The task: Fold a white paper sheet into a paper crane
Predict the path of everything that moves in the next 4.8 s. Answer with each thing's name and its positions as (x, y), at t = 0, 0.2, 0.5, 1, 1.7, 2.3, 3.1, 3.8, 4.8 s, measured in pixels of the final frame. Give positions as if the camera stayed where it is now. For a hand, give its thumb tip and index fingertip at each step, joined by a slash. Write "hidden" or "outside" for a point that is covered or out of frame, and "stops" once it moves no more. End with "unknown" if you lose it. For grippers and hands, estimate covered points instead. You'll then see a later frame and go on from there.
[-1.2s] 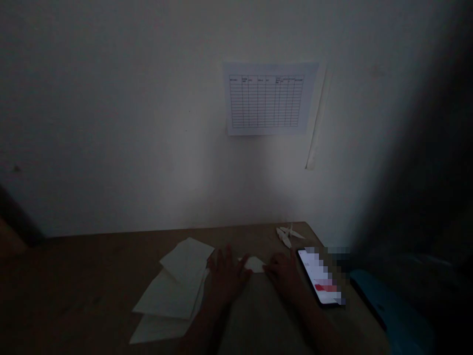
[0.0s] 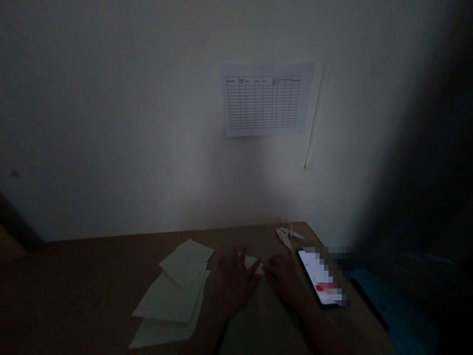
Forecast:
left hand: (259, 276)/(260, 259) (259, 275)/(257, 258) (259, 275)/(255, 258) (256, 272)/(251, 256) (240, 264)/(237, 248) (236, 260)/(237, 258) unknown

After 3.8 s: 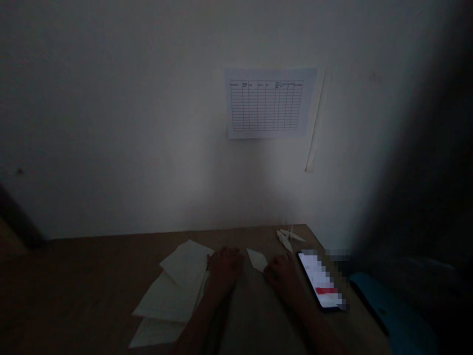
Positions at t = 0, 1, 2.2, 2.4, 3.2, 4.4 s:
white folded origami paper: (257, 260) (257, 271) stops
left hand: (237, 264)/(243, 257) (249, 277)/(255, 267) (246, 277)/(252, 268) (247, 277)/(252, 270) (255, 287)/(255, 284) (250, 278)/(254, 274)
right hand: (268, 271)/(265, 272) (268, 277)/(259, 268) (268, 273)/(262, 272) (270, 277)/(259, 274) (268, 281)/(260, 277) (270, 276)/(263, 273)

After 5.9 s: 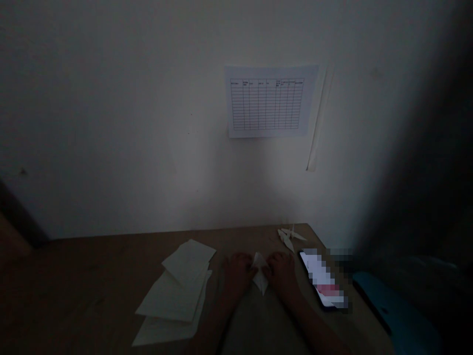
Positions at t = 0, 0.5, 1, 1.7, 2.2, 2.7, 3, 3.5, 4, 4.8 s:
left hand: (254, 268)/(254, 266) (249, 270)/(251, 259) (250, 273)/(254, 257) (251, 268)/(253, 263) (250, 273)/(253, 259) (254, 272)/(253, 264) (255, 275)/(254, 261) (254, 275)/(253, 259) (262, 290)/(253, 257) (254, 264)/(256, 256)

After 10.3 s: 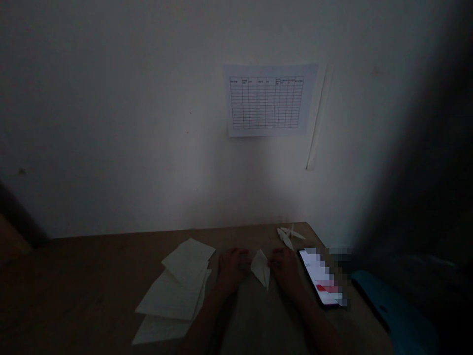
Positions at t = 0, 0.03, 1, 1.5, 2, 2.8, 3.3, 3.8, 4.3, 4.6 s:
left hand: (245, 271)/(252, 263) (246, 271)/(252, 264) (253, 273)/(254, 272) (254, 274)/(253, 270) (252, 268)/(252, 267) (245, 259)/(249, 257) (243, 260)/(248, 263) (236, 253)/(242, 249) (255, 284)/(261, 265) (256, 285)/(258, 261)
right hand: (272, 263)/(268, 262) (272, 263)/(268, 263) (269, 269)/(265, 267) (268, 269)/(265, 267) (268, 270)/(267, 264) (266, 277)/(259, 267) (267, 277)/(258, 269) (265, 278)/(259, 269) (265, 277)/(263, 270) (265, 278)/(264, 271)

